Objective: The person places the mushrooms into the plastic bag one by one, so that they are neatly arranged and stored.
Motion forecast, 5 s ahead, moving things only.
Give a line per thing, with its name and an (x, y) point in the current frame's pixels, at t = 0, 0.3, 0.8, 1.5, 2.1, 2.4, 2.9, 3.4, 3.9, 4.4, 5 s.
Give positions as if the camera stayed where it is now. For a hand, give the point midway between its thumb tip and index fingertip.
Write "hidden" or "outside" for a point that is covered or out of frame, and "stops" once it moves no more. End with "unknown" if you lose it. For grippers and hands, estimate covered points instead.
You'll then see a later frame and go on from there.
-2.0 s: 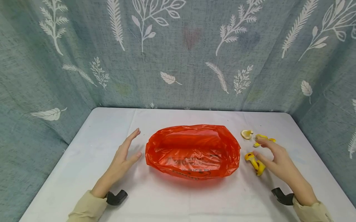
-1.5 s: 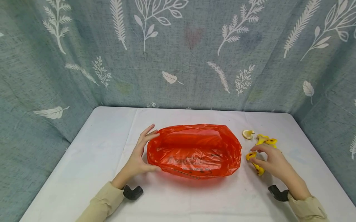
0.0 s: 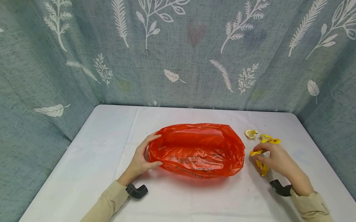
yellow chanterelle mushroom: (256, 155) (257, 152) (257, 145) (238, 136) (217, 138) (206, 142) (188, 148) (179, 144) hidden hidden (177, 137)
right hand: (246, 155) (247, 152) (246, 144) (227, 136) (207, 138) (196, 142) (181, 149) (174, 145) (172, 140) stops

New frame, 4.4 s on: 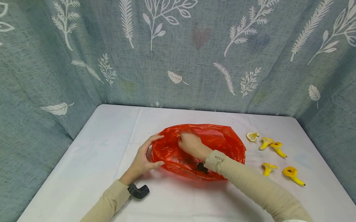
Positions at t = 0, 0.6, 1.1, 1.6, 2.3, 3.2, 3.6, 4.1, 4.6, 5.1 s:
yellow mushroom with pale cap: (253, 137) (253, 137) (253, 137) (253, 137) (253, 137) (253, 137) (253, 137) (254, 139) (256, 141) (257, 143)
right hand: (173, 140) (173, 140) (177, 142) (187, 146) (220, 132) (236, 127) (238, 136) (240, 135) (241, 137) (245, 139)

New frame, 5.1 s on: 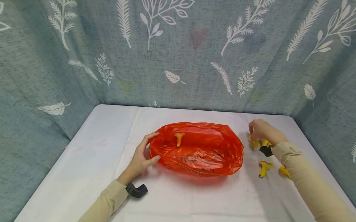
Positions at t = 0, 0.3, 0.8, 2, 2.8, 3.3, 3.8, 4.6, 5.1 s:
yellow mushroom with pale cap: (254, 142) (253, 140) (253, 135) (236, 133) (217, 138) (206, 148) (196, 152) (194, 145) (193, 140)
right hand: (243, 137) (245, 136) (244, 132) (228, 130) (208, 136) (198, 145) (189, 148) (186, 139) (187, 141)

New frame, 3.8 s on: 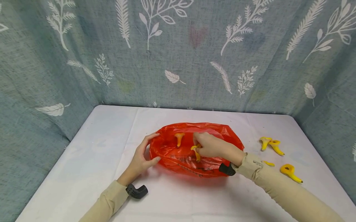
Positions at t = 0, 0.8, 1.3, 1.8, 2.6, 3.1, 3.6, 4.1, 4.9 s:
yellow mushroom with pale cap: (196, 152) (194, 145) (193, 140) stops
right hand: (189, 148) (186, 139) (187, 141) (185, 138) (186, 138) (186, 137) (185, 139) (186, 138) (191, 141)

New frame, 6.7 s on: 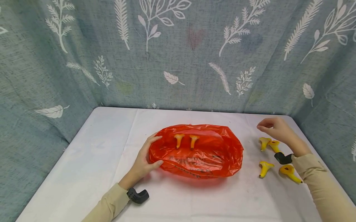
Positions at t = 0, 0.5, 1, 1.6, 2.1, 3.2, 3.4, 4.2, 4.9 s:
yellow chanterelle mushroom: (264, 143) (263, 143) (262, 142) (260, 139) (255, 137) (240, 139) (235, 141) (217, 149) (210, 152)
right hand: (249, 128) (256, 141) (256, 141) (253, 138) (247, 136) (233, 134) (228, 136) (211, 144) (204, 147)

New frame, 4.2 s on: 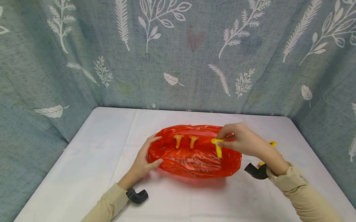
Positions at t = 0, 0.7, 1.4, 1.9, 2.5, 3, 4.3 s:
yellow chanterelle mushroom: (218, 146) (211, 149) (208, 147) (206, 147) (204, 144) (203, 143) hidden
right hand: (211, 144) (204, 147) (201, 144) (199, 143) (199, 143) (197, 145) (200, 144)

